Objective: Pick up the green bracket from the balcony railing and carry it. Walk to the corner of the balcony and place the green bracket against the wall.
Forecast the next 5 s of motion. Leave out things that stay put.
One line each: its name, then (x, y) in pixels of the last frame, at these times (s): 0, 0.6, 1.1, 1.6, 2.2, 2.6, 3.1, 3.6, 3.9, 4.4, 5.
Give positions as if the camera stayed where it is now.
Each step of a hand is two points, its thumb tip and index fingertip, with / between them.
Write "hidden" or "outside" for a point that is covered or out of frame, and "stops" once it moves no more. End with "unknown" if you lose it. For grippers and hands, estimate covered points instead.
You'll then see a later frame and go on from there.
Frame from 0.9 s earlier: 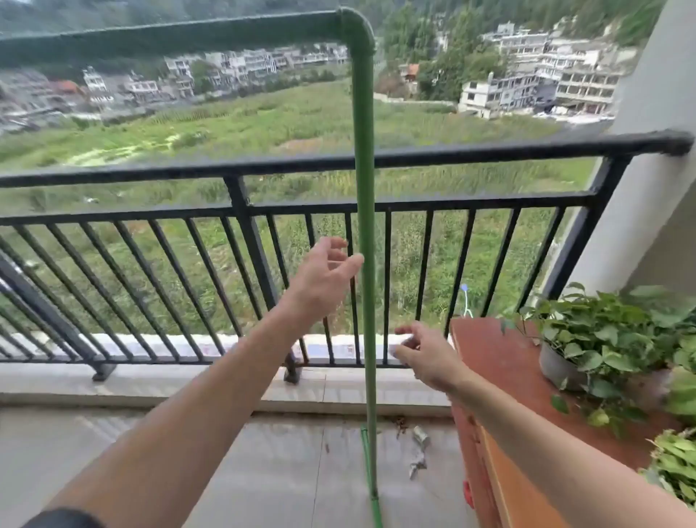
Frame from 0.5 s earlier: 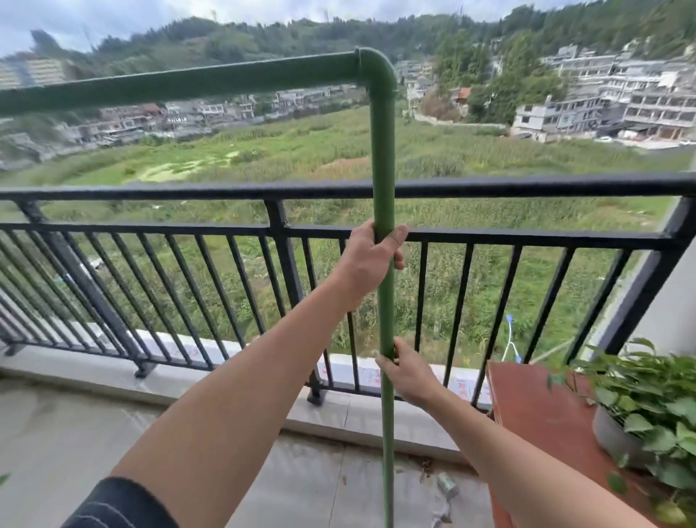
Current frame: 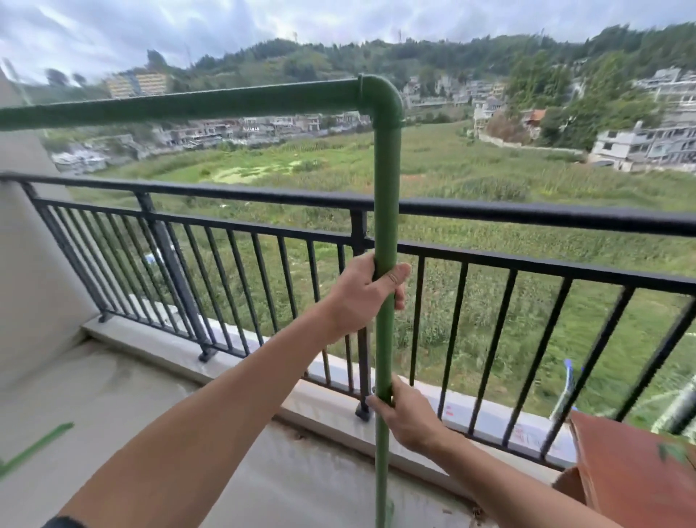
green pipe rack bracket: (387, 207) (132, 202) (25, 202) outside (115, 186) (149, 175) (158, 206) outside stops
left hand: (407, 264)/(402, 277) (170, 259)/(168, 266) (68, 246)/(63, 254) (39, 238)/(31, 239) (134, 205)/(132, 208) (164, 190)/(160, 189) (117, 232)/(124, 236) outside outside outside outside
right hand: (366, 397)/(375, 399) (184, 387)/(196, 385) (105, 365)/(122, 360) (69, 347)/(88, 344) (146, 292)/(157, 289) (173, 270)/(183, 268) (173, 293)/(183, 293) (75, 398)/(73, 401) (54, 403)/(50, 407) outside outside

